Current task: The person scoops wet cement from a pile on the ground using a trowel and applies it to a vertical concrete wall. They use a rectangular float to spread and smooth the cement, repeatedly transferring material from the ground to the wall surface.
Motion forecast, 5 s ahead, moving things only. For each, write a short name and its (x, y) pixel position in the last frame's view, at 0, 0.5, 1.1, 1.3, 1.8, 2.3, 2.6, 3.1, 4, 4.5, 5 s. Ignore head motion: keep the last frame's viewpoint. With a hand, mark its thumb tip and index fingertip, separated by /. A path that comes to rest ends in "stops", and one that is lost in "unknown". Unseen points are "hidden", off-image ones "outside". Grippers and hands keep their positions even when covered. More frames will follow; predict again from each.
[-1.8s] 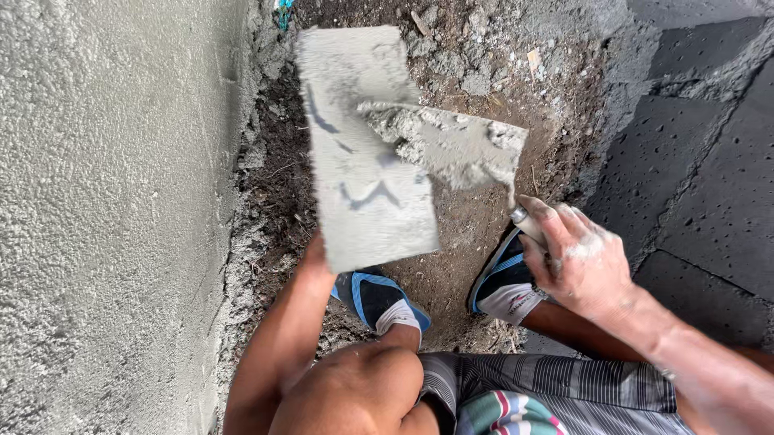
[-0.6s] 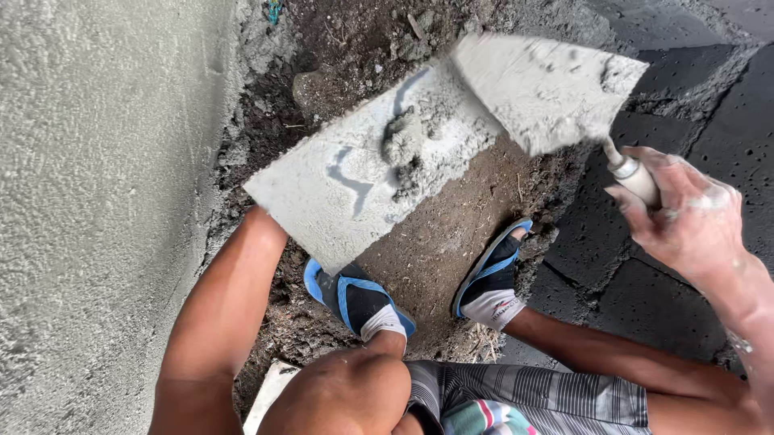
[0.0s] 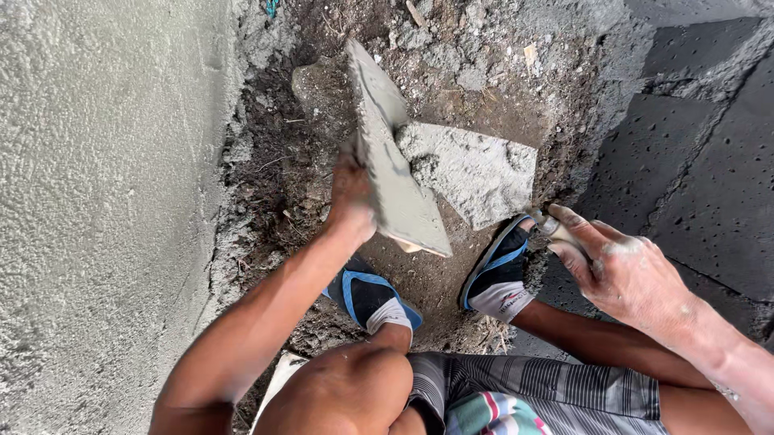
orange rectangular float with wooden handle: (389, 157) (326, 133) (252, 232) (256, 224) (266, 224) (278, 227) (294, 216) (318, 191) (322, 199) (316, 209) (326, 206)
pointed steel trowel with wooden handle: (484, 181) (431, 186) outside (492, 49) outside outside outside outside outside outside outside
left hand: (380, 147)/(381, 141) (315, 176)/(274, 129) (259, 263)/(216, 231) (257, 251)/(211, 221) (269, 250)/(230, 219) (277, 251)/(237, 220) (271, 229)/(258, 198) (310, 204)/(291, 170) (316, 220)/(296, 178) (296, 214)/(287, 187) (323, 221)/(299, 182)
right hand: (561, 253)/(556, 204) (491, 259)/(493, 219) (601, 29)/(565, 42) (592, 81)/(583, 53) outside outside outside outside (613, 12)/(642, 10) outside outside

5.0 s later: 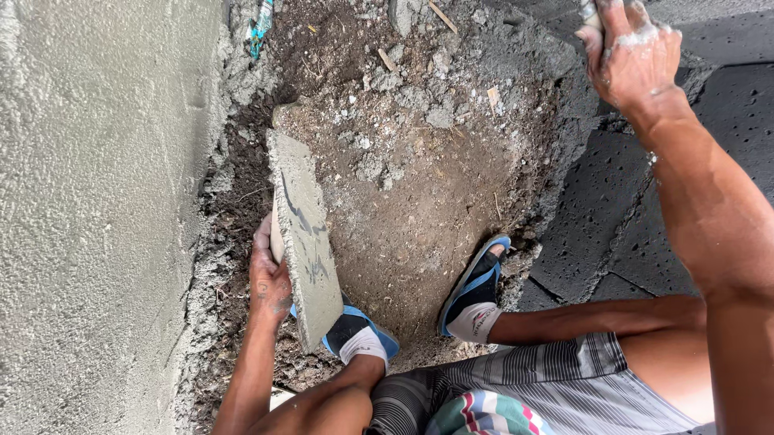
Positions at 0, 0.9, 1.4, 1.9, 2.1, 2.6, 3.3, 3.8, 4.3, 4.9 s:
orange rectangular float with wooden handle: (304, 236) (298, 192) (306, 196) (257, 330) (307, 372) (388, 424) (379, 402) (284, 301) (323, 212) (381, 147)
pointed steel trowel with wooden handle: (589, 12) (549, 22) (531, 27) (234, 212) (214, 301) (215, 400) outside (330, 267) (452, 70) (498, 87)
left hand: (300, 250)/(278, 213) (303, 214)/(318, 209) (304, 216)/(315, 208) (279, 341)/(275, 316) (306, 390)/(293, 371) (383, 426)/(391, 425) (386, 408)/(378, 394) (303, 307)/(306, 286) (294, 226)/(314, 215) (378, 150)/(392, 135)
right hand: (592, 29)/(601, 2) (574, 17)/(593, 25) (600, 87)/(617, 54) (326, 180)/(297, 161) (284, 258)/(249, 249) (218, 407)/(207, 402) (354, 406)/(329, 414) (409, 241)/(367, 243) (574, 181)/(565, 127) (629, 148)/(641, 92)

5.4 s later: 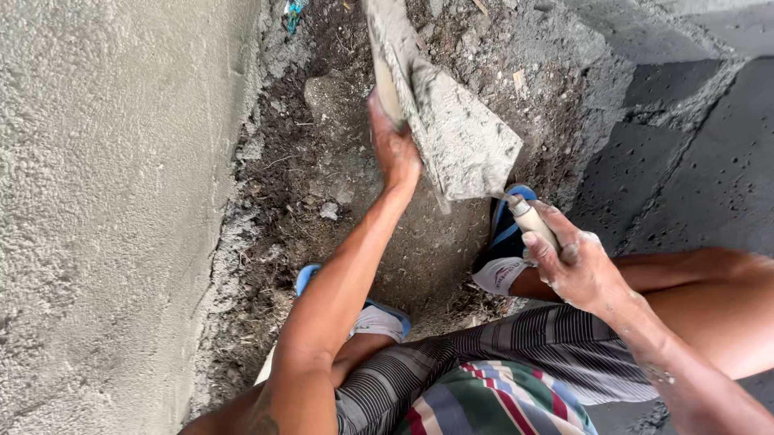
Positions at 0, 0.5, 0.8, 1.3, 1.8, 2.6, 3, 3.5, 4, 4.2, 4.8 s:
orange rectangular float with wooden handle: (399, 79) (325, 97) (285, 132) (306, 102) (368, 92) (363, 71) (346, 51) (257, 78) (257, 75) (273, 71) (319, 85)
pointed steel trowel with wooden handle: (469, 147) (359, 209) (552, 28) (498, 17) (564, 50) (445, 130) (437, 122) (481, 103) (499, 4) outside outside
left hand: (419, 115)/(387, 85) (308, 138)/(322, 122) (290, 123)/(304, 103) (313, 109)/(331, 93) (324, 113)/(346, 99) (355, 105)/(316, 55) (311, 104)/(300, 66) (257, 121)/(220, 89) (274, 103)/(230, 69) (295, 89)/(261, 70) (329, 91)/(295, 63)
right hand: (525, 238)/(528, 204) (482, 247)/(466, 226) (601, 101)/(576, 79) (552, 89)/(557, 70) (599, 113)/(619, 81) (485, 196)/(496, 166) (488, 181)/(502, 159) (555, 109)/(539, 107) (553, 60)/(553, 74) (578, 31)/(591, 24) (624, 21)/(644, 19)

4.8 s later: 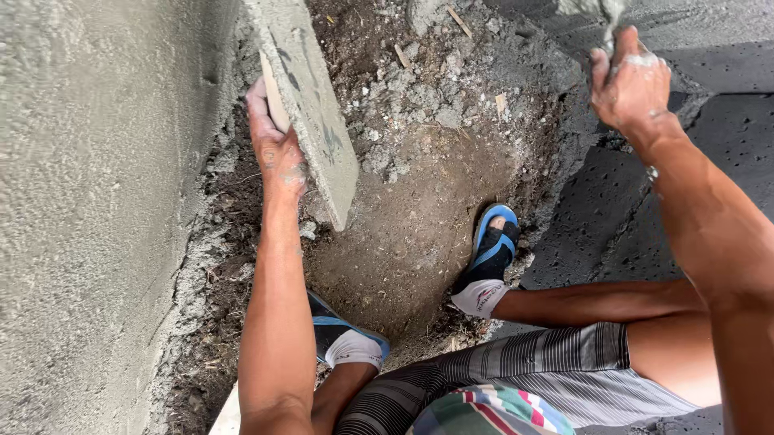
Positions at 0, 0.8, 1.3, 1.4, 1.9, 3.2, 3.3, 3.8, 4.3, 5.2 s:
orange rectangular float with wooden handle: (300, 97) (323, 96) (400, 77) (414, 72) (427, 64) outside outside outside outside (407, 108)
pointed steel trowel with wooden handle: (602, 12) (536, 23) (502, 36) (494, 37) (480, 39) outside outside outside (749, 148) outside
left hand: (311, 103)/(275, 73) (321, 104)/(301, 76) (393, 86)/(377, 60) (414, 81)/(390, 52) (431, 81)/(403, 59) outside outside outside (612, 45)/outside (402, 137)/(400, 112)
right hand: (602, 51)/(619, 51) (558, 83)/(578, 69) (515, 40)/(542, 53) (516, 47)/(534, 56) (508, 66)/(506, 60) (747, 127)/(766, 118) (757, 127)/(770, 124) unknown

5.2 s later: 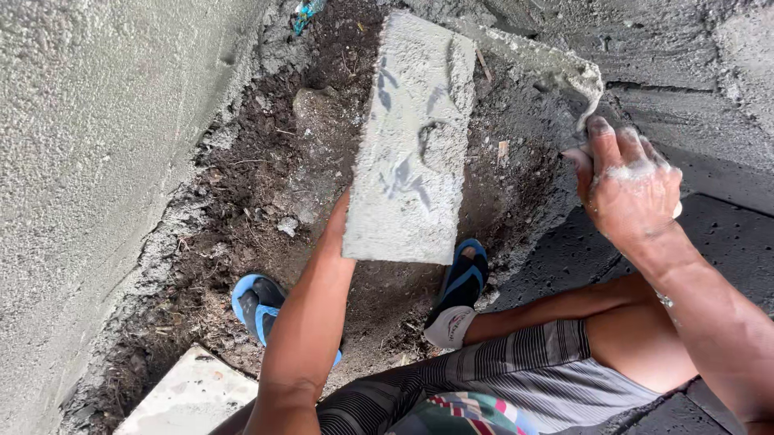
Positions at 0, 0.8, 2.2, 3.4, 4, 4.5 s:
orange rectangular float with wooden handle: (411, 139) (279, 154) (311, 405) (301, 427) (230, 317) (297, 133)
pointed steel trowel with wooden handle: (559, 79) (381, 198) hidden outside (195, 367) (366, 166)
left hand: (399, 165)/(404, 140) (280, 202)/(247, 175) (320, 396)/(320, 408) (312, 414)/(313, 426) (247, 322)/(245, 301) (312, 139)/(339, 127)
right hand: (574, 149)/(597, 126) (439, 261)/(437, 233) (196, 416)/(192, 426) outside/(247, 414) (283, 370)/(247, 354) (444, 271)/(453, 243)

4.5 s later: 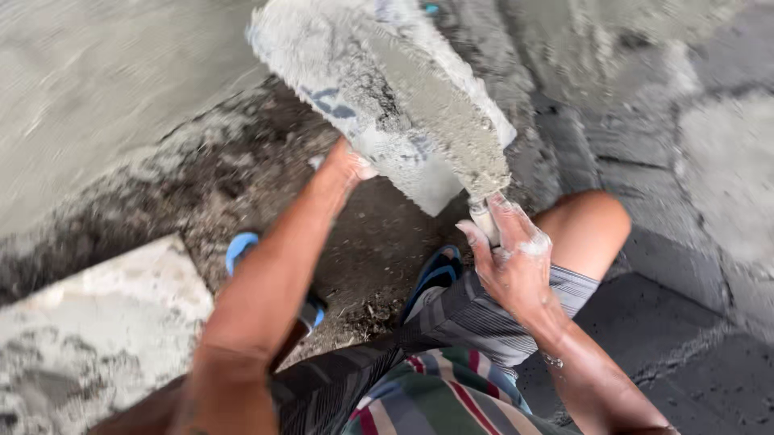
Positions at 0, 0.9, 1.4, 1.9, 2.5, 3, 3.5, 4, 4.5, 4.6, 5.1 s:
orange rectangular float with wooden handle: (369, 103) (535, 97) (557, 90) (581, 97) (646, 101) (701, 135) (538, 126) (533, 73) (569, 75) (579, 79) (663, 90)
pointed steel trowel with wooden handle: (450, 121) (761, 246) (728, 265) (732, 262) (707, 248) (715, 255) (710, 258) (700, 253) (692, 256) (694, 255) (694, 250)
left hand: (378, 112)/(402, 114) (538, 105)/(526, 80) (559, 116)/(520, 94) (574, 130)/(533, 98) (635, 134)/(613, 108) (654, 180)/(646, 150) (540, 153)/(525, 110) (541, 82)/(521, 56) (567, 92)/(541, 66) (574, 93)/(552, 66) (641, 91)/(619, 52)
right hand: (470, 228)/(488, 205) (639, 262)/(650, 258) (606, 266)/(615, 274) (608, 268)/(616, 269) (620, 264)/(626, 267) (634, 274)/(634, 277) (627, 281)/(626, 279) (618, 278)/(609, 274) (613, 283)/(602, 277) (613, 283)/(605, 276) (618, 280)/(609, 275)

